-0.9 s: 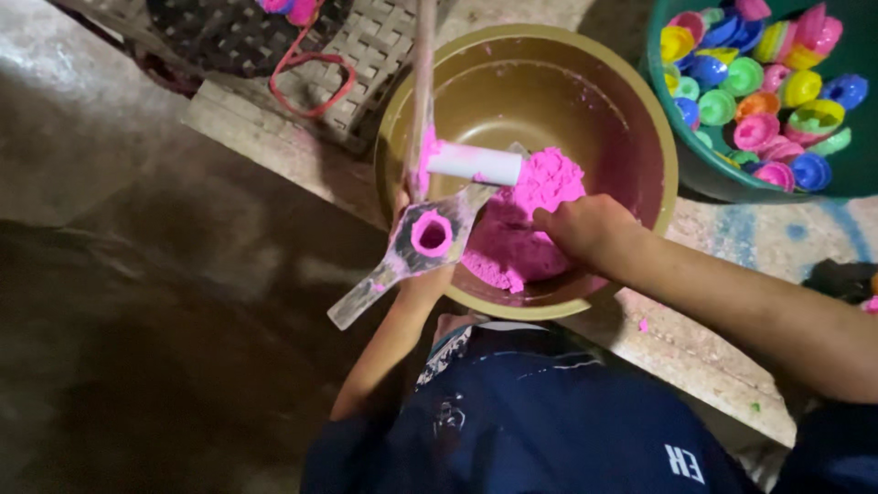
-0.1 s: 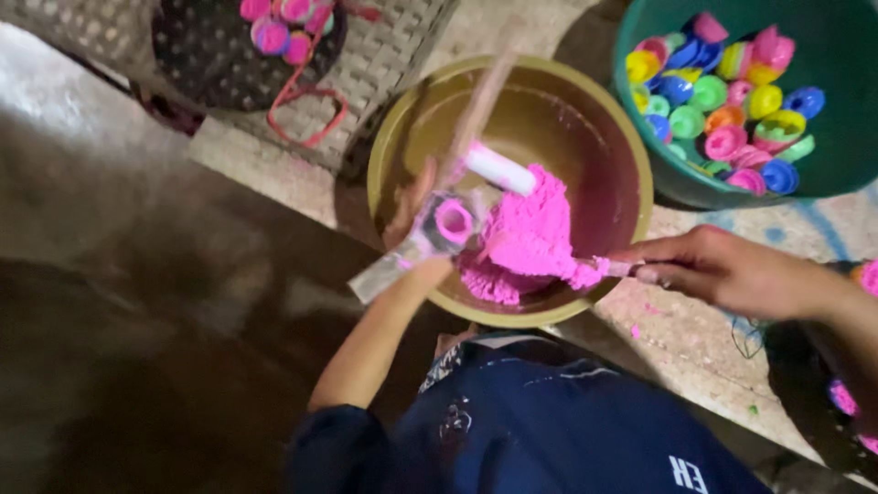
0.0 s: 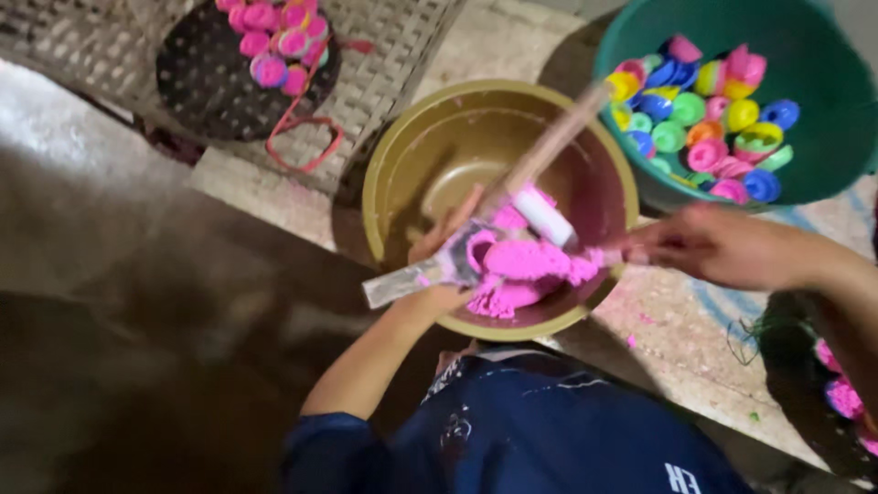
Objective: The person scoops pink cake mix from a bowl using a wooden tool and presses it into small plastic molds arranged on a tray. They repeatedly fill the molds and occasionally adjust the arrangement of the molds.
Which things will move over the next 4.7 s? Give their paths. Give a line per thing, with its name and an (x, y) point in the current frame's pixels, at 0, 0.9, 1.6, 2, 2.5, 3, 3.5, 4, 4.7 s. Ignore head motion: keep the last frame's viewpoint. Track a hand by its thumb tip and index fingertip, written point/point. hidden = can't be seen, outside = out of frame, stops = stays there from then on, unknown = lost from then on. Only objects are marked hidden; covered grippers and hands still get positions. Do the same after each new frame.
wooden dough press with white plunger: (491, 226) (499, 204) (464, 191) (509, 212) (465, 156) (446, 134) (680, 274) outside outside
flat wooden spatula: (583, 259) (540, 244) (538, 226) (528, 248) (504, 251) (497, 250) (493, 273) stops
left hand: (506, 270)/(479, 193) (482, 209)/(481, 188) (476, 213)/(462, 172) (504, 219)/(516, 173) (479, 172)/(438, 137) (461, 151)/(400, 113) (598, 331)/(627, 305) (856, 468)/(877, 438) outside
right hand: (621, 256)/(593, 252) (587, 263)/(562, 240) (645, 265)/(618, 231) (562, 271)/(541, 231) (542, 282)/(530, 245) (533, 282)/(520, 255) (801, 248)/(690, 175) outside outside

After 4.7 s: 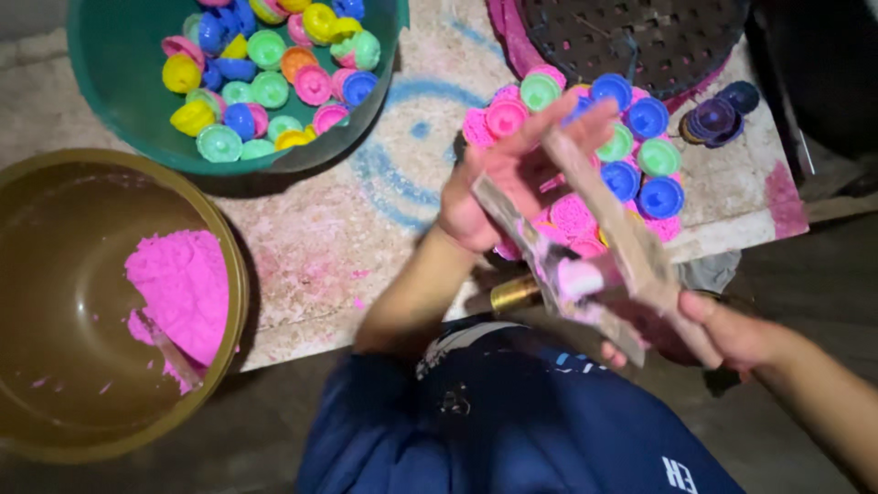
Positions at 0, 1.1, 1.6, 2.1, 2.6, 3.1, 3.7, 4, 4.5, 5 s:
wooden dough press with white plunger: (597, 268) (539, 162) (549, 152) (550, 150) (576, 148) (666, 129) (659, 116) (656, 110) (655, 104) (650, 94)
left hand: (465, 153)/(577, 98) (423, 79)/(442, 82) (433, 65)/(452, 69) (439, 54)/(462, 59) (483, 119)/(520, 146) (516, 210)/(511, 140) (559, 3)/(579, 31) (567, 12)/(577, 37) (567, 9)/(577, 32) outside/(578, 21)
right hand: (691, 286)/(602, 298) (593, 199)/(582, 222) (600, 190)/(593, 213) (605, 180)/(606, 228) (631, 184)/(598, 191) (726, 184)/(657, 201) (708, 146)/(689, 190) (703, 137)/(705, 176) (702, 128)/(704, 170) (701, 117)/(699, 159)

